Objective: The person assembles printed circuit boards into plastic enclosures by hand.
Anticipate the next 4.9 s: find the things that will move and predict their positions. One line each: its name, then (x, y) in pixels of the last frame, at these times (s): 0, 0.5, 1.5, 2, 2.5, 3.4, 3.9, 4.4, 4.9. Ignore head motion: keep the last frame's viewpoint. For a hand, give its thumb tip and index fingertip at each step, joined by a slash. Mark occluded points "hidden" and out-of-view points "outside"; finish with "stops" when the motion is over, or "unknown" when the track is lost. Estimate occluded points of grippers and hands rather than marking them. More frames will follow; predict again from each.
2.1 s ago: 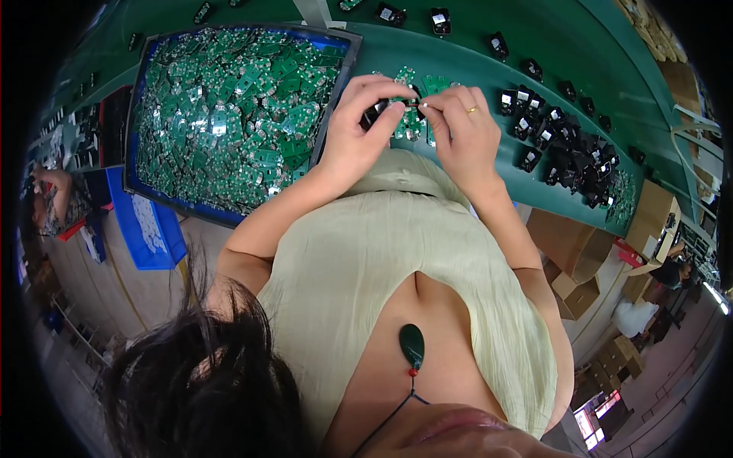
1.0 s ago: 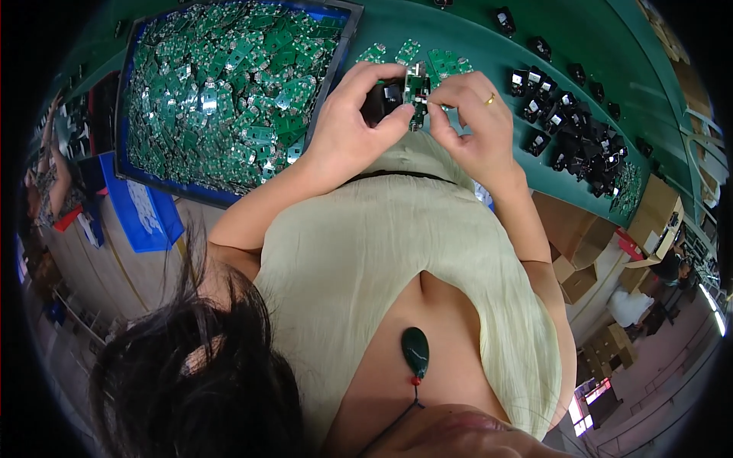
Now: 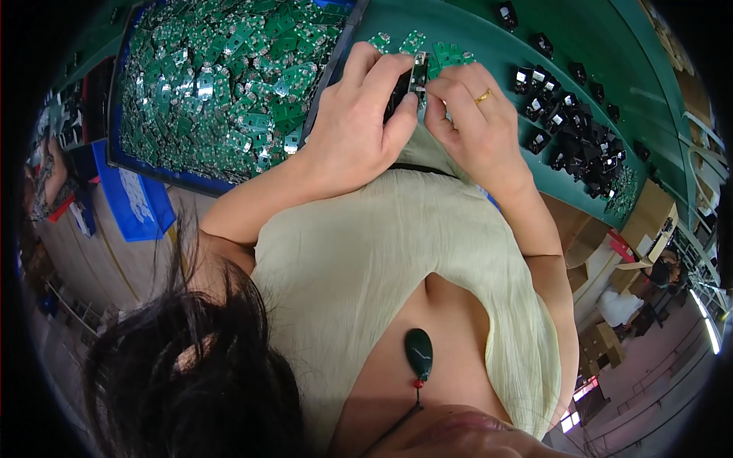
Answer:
black plastic enclosure: (397, 93) (386, 95) (386, 92) (389, 89) (381, 89) (392, 88) (395, 92) (389, 91) (390, 97)
green circuit board: (419, 82) (412, 89) (412, 91) (422, 78) (418, 92) (424, 74) (421, 70) (415, 66) (420, 74)
left hand: (411, 98)/(410, 64) (404, 100)/(399, 71) (407, 99)/(402, 79) (409, 94)/(421, 74) (412, 90)/(412, 78) (412, 95)/(417, 57) (408, 93)/(417, 58) (407, 88)/(411, 56) (408, 95)/(411, 66)
right hand: (435, 101)/(437, 89) (430, 96)/(433, 87) (425, 99)/(431, 93) (439, 85)/(432, 91) (428, 89)/(434, 85) (438, 94)/(446, 89) (431, 86)/(438, 81) (424, 77)/(431, 77) (427, 84)/(437, 84)

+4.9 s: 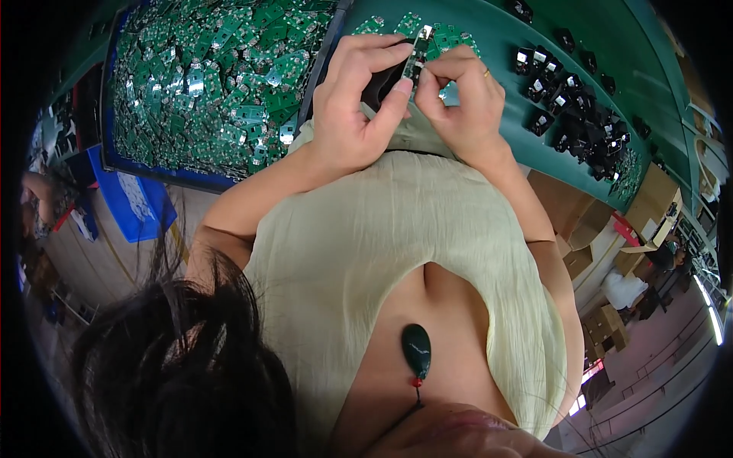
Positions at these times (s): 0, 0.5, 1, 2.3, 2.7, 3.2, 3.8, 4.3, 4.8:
black plastic enclosure: (385, 82) (379, 84) (378, 89) (398, 71) (404, 48) (404, 46) (422, 43) (427, 22) outside
green circuit board: (416, 57) (415, 65) (409, 66) (423, 64) (408, 89) (414, 70) (428, 45) (425, 22) outside
left hand: (405, 79)/(406, 48) (402, 86)/(405, 59) (393, 88)/(396, 61) (372, 36)/(409, 60) (383, 50)/(402, 44) (402, 51)/(402, 26) (413, 51)/(408, 23) (420, 25)/(417, 8) outside
right hand: (424, 67)/(435, 67) (423, 80)/(434, 74) (412, 81)/(425, 75) (433, 37)/(425, 40) (407, 81)/(407, 61) (430, 82)/(428, 68) (433, 59)/(435, 46) (424, 40)/(429, 10) outside

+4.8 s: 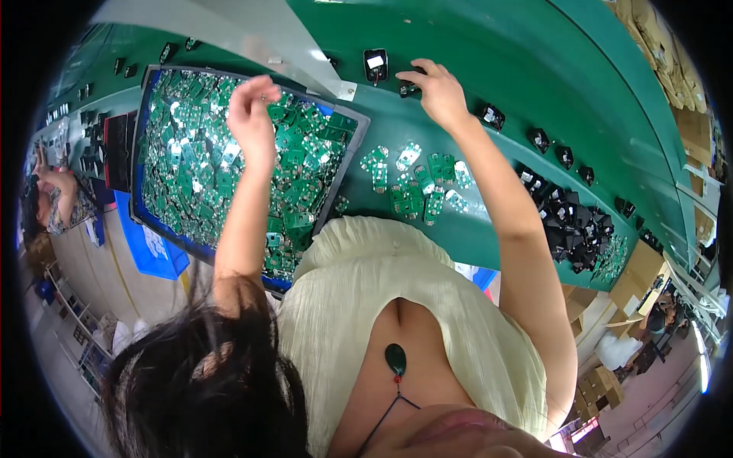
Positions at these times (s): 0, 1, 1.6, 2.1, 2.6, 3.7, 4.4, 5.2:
black plastic enclosure: (410, 87) (381, 64) stops
green circuit board: (410, 88) (382, 63) stops
black plastic enclosure: (376, 64) (376, 64) (344, 49) (332, 44) (522, 162) hidden hidden hidden
black plastic enclosure: (452, 86) (452, 96) (473, 106) (487, 116) (554, 193) hidden hidden hidden
black plastic enclosure: (538, 139) (538, 139) (538, 139) (538, 139) (538, 139) (538, 139) (549, 155) (559, 230)
black plastic enclosure: (565, 156) (565, 156) (565, 156) (565, 156) (565, 156) (576, 164) (531, 121) (541, 205)
left hand: (265, 95)/(271, 79) (392, 166)/(390, 129) (357, 38)/(336, 43) (343, 42)/(316, 33) (522, 171)/(524, 146) (507, 131)/(531, 107) (530, 137)/(536, 119) (529, 210)/(545, 192)
right hand: (420, 84)/(403, 75) (447, 106)/(461, 77) (463, 114)/(487, 93) (480, 127)/(500, 105) (544, 197)/(571, 190) (572, 169)/(592, 166) (538, 130)/(542, 118) (531, 214)/(551, 212)

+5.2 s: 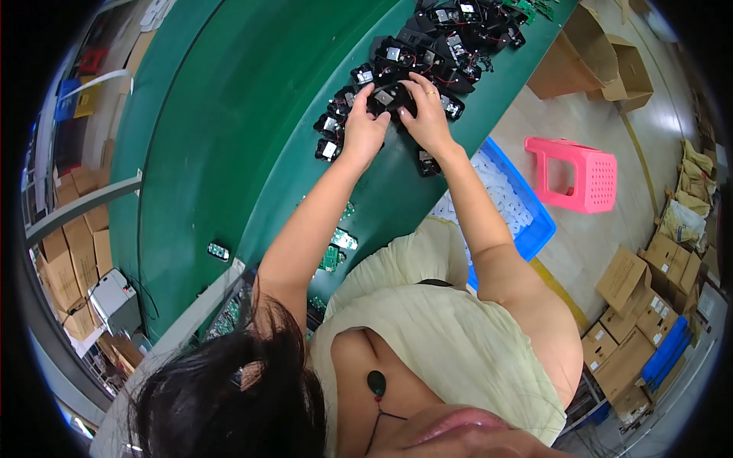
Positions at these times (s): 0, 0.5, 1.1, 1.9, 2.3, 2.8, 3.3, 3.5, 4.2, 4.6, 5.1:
black plastic enclosure: outside outside outside outside outside outside outside outside (274, 269) (288, 332) (285, 369)
green circuit board: hidden hidden hidden (311, 240) (332, 264) (327, 264) (322, 259) (327, 253) hidden hidden (319, 295)
left hand: (389, 116)/(374, 86) (311, 230)/(301, 211) (316, 275)/(313, 265) (298, 233)/(310, 228) (326, 260)/(329, 255) (316, 258)/(325, 253) (312, 253)/(318, 246) (315, 246)/(321, 239) (258, 255)/(285, 234) (290, 292)/(304, 277) (290, 322)/(298, 303)
right hand: (402, 108)/(403, 81) (431, 126)/(447, 102) (352, 186)/(350, 174) (312, 236)/(306, 234) (377, 10)/outside outside outside outside (289, 249)/(267, 249) (306, 281)/(285, 267) (305, 286)/(300, 282)

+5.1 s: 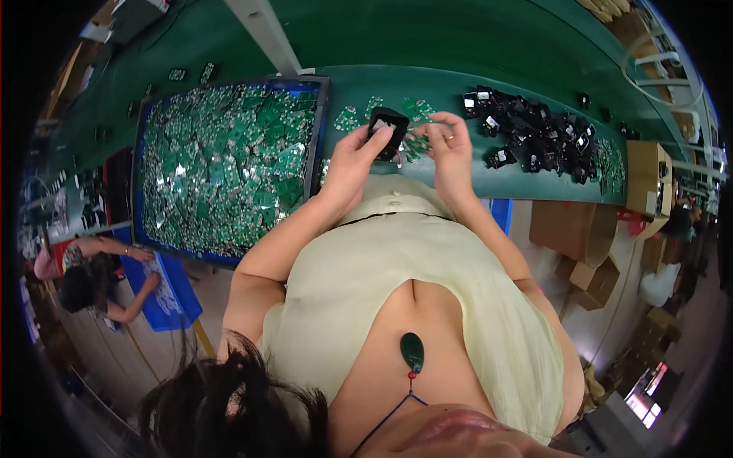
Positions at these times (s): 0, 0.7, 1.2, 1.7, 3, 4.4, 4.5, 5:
black plastic enclosure: (386, 132) (378, 169) (370, 170) (384, 170) (397, 153) (390, 141) stops
green circuit board: (417, 143) (422, 172) (445, 185) (432, 150) (419, 145) (424, 150) (436, 139) (395, 151)
left hand: (386, 127)/(396, 129) (377, 167)/(379, 146) (365, 161)/(364, 149) (386, 161)/(393, 153) (400, 147)/(400, 138) (389, 139)/(392, 131) stops
right hand: (426, 125)/(422, 120) (401, 170)/(411, 167) (456, 188)/(450, 176) (443, 148)/(439, 139) (435, 150)/(434, 135) (435, 154)/(440, 137) (447, 147)/(458, 132) (411, 153)/(423, 137)

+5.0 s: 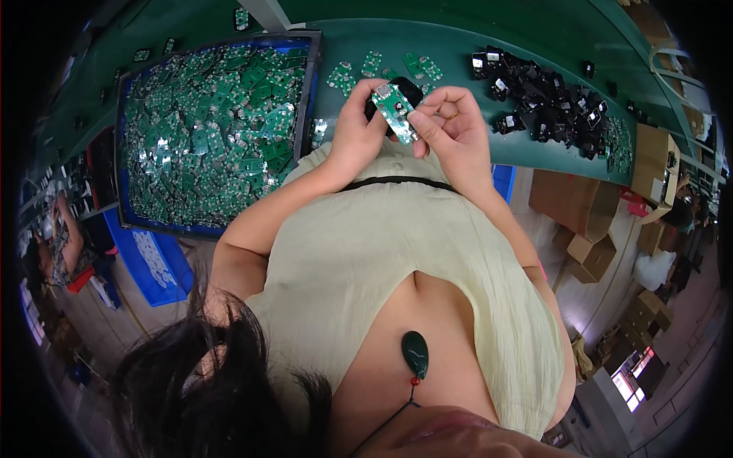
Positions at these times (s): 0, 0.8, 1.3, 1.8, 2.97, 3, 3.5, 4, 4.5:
black plastic enclosure: (395, 103) (384, 120) (381, 115) (382, 116) (379, 119) (379, 119) (375, 115) (372, 114) (378, 113)
green circuit board: (395, 113) (407, 115) (405, 114) (408, 118) (405, 119) (404, 119) (402, 109) (401, 106) (400, 99)
left hand: (392, 101)/(391, 86) (402, 111)/(402, 99) (398, 110)/(403, 102) (404, 111)/(404, 108) (399, 124)/(395, 96) (399, 123)/(396, 94) (393, 118)/(390, 93) (391, 116)/(386, 86) (391, 114)/(390, 83)
right hand: (414, 116)/(429, 99) (409, 111)/(413, 99) (417, 112)/(423, 108) stops

